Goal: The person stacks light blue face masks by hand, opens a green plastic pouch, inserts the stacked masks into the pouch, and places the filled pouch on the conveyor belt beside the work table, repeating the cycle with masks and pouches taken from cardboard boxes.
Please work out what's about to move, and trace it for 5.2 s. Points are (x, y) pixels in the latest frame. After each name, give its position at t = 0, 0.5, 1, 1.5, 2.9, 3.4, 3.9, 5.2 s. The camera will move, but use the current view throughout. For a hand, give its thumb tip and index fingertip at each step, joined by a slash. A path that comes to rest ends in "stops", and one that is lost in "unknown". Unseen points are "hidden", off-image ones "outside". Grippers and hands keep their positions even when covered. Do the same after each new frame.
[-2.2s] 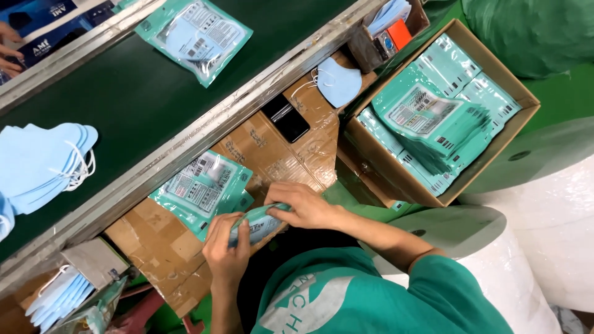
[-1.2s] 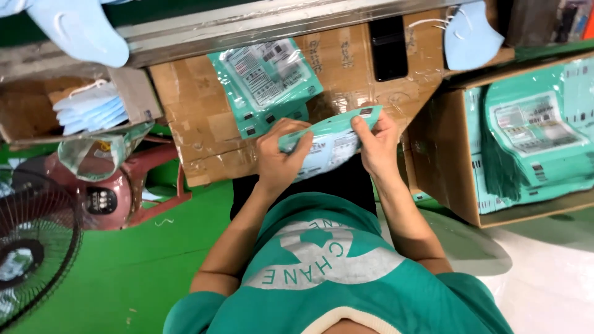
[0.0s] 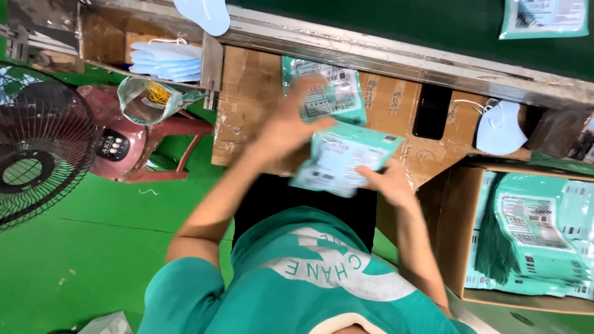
green plastic mask pouch: (329, 91) (329, 91) (329, 91) (329, 91) (328, 84) (363, 101) (374, 95) (405, 164)
stack of light blue masks: outside outside (341, 60) (403, 147) (353, 126) (359, 152) (378, 142) (381, 174)
right hand: (371, 166)/(375, 151) (470, 137)/(462, 127) (414, 139)/(417, 130) (388, 157)/(422, 130) (368, 124)/(370, 114) (366, 143)/(374, 137) (393, 138)/(400, 129) (435, 155)/(437, 152)

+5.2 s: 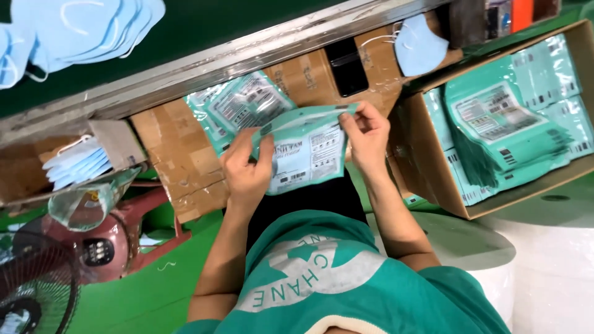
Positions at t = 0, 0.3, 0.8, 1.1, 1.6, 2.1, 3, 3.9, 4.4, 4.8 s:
green plastic mask pouch: (304, 150) (301, 150) (296, 134) outside outside hidden hidden hidden hidden hidden
green plastic mask pouch: (249, 104) (249, 104) (249, 104) (249, 104) (249, 104) (249, 104) (249, 104) (235, 108) (229, 97) (222, 112)
stack of light blue masks: (306, 160) (302, 156) (296, 140) hidden hidden hidden hidden hidden hidden hidden
stack of light blue masks: (97, 28) (97, 28) (97, 28) (109, 41) (256, 72) (323, 117) (339, 124) (332, 110) (275, 124) (285, 143)
left hand: (267, 136)/(264, 129) (278, 138)/(274, 134) (273, 124)/(266, 117) (136, 54)/(87, 27) (256, 97)/(268, 69) (324, 146)/(298, 98) (339, 141)/(313, 91) (261, 134)/(255, 125) (255, 118)/(253, 109) (252, 127)/(249, 124)
right hand: (343, 115)/(343, 111) (329, 117)/(330, 115) (309, 135)/(309, 124) (454, 38)/(457, 18) (315, 92)/(317, 56) (327, 138)/(340, 96) (326, 139)/(354, 90) (346, 114)/(353, 97) (288, 113)/(285, 105) (287, 136)/(290, 125)

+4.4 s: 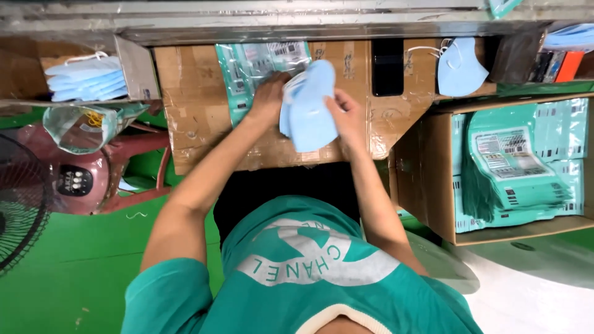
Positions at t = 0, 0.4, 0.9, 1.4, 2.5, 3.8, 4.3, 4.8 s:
green plastic mask pouch: (277, 65) (279, 76) (327, 70) (354, 73) (399, 210) hidden hidden hidden
green plastic mask pouch: (504, 6) (504, 6) (504, 6) (504, 6) (504, 6) outside outside hidden
stack of light blue masks: (309, 107) (316, 128) (343, 129) (348, 77) (365, 190) hidden hidden hidden
left hand: (290, 95)/(291, 85) (294, 101)/(293, 97) (318, 115)/(309, 95) (341, 127)/(342, 118) (324, 148)/(326, 138) (326, 179)/(333, 172) (333, 175)/(337, 167) (325, 116)/(326, 108)
right hand: (326, 100)/(323, 91) (320, 121)/(326, 111) (348, 111)/(358, 99) (355, 112)/(349, 112) (398, 140)/(396, 142) outside outside (529, 25)/(535, 20)

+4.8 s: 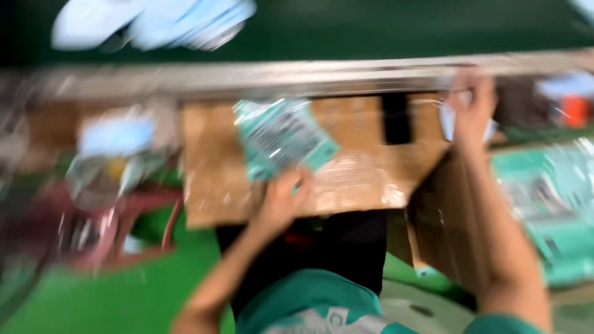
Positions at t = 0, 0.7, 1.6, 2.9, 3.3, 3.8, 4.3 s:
green plastic mask pouch: (288, 137) (288, 137) (288, 137) (252, 140) (253, 161) (283, 168) (285, 163)
stack of light blue masks: (190, 20) (245, 71) (353, 200) (294, 176) (299, 202) (310, 206) (303, 170)
left hand: (306, 186)/(306, 179) (253, 80)/(251, 66) (352, 213)/(334, 167) (267, 170)/(268, 162) (272, 190)/(271, 182) (277, 205)/(259, 193) (299, 198)/(294, 190)
right hand: (459, 88)/(463, 83) (359, 173)/(364, 151) (340, 211)/(371, 168) (317, 166)/(315, 155) (309, 192)/(310, 184) (321, 192)/(326, 180) (321, 203)/(316, 196)

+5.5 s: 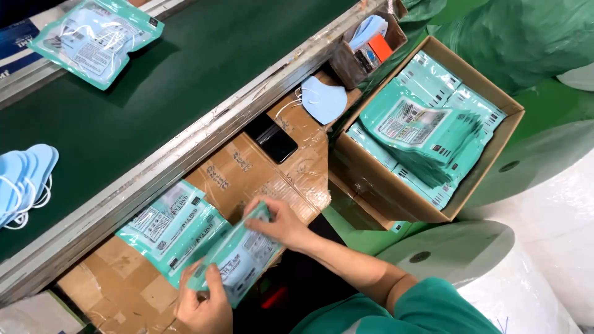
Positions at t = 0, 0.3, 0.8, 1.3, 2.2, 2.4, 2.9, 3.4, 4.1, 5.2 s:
green plastic mask pouch: (238, 257) (242, 264) (241, 263) (350, 17) hidden hidden hidden hidden hidden hidden
green plastic mask pouch: (162, 218) (162, 218) (162, 218) (162, 218) (162, 218) (181, 231) (174, 235) (184, 230) (190, 225) (190, 225)
pile of empty green pouches: (193, 249) (193, 249) (193, 249) (193, 249) (188, 264) (199, 265) (202, 263) (211, 258) (225, 247) (225, 247)
stack of light blue masks: (243, 263) (248, 271) (251, 270) (355, 16) hidden hidden hidden hidden hidden hidden
left hand: (211, 265)/(207, 258) (222, 270)/(220, 262) (231, 268)/(225, 263) (204, 268)/(200, 255) (181, 286)/(157, 280) (176, 279)/(153, 274) (178, 279)/(161, 272) (189, 269)/(154, 269) (171, 271)/(136, 275) (33, 198)/(3, 193)
right hand: (251, 218)/(251, 216) (248, 239)/(247, 234) (247, 258)/(246, 253) (347, 69)/(340, 63) (238, 202)/(229, 196) (218, 212)/(209, 202) (212, 222)/(199, 214) (210, 228)/(195, 210) (223, 190)/(217, 178) (235, 170)/(223, 168)

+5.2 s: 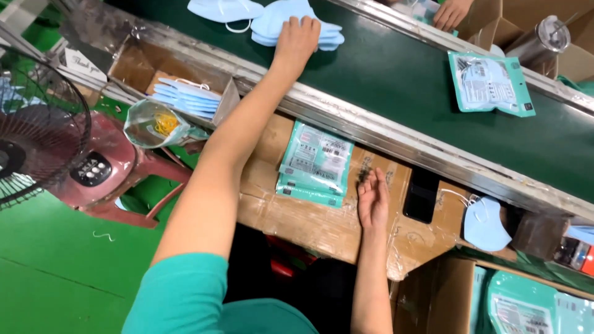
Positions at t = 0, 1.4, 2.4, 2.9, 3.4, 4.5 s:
green plastic mask pouch: (317, 156) (317, 156) (317, 156) (317, 156) (308, 163) (298, 170)
stack of light blue masks: (295, 25) (202, 172) (363, 236) (366, 231) (378, 230) (321, 226)
single light blue mask: hidden (147, 93) (196, 87) stops
left hand: (309, 41)/(311, 23) (196, 195)/(201, 185) (348, 251)/(353, 203) (345, 232)/(347, 200) (304, 200)/(306, 195) (311, 204)/(313, 197)
right hand: (381, 181)/(377, 169) (203, 99)/(205, 96) (354, 241)/(400, 218) (370, 247)/(377, 235) (386, 243)/(401, 233) (330, 222)/(336, 217)

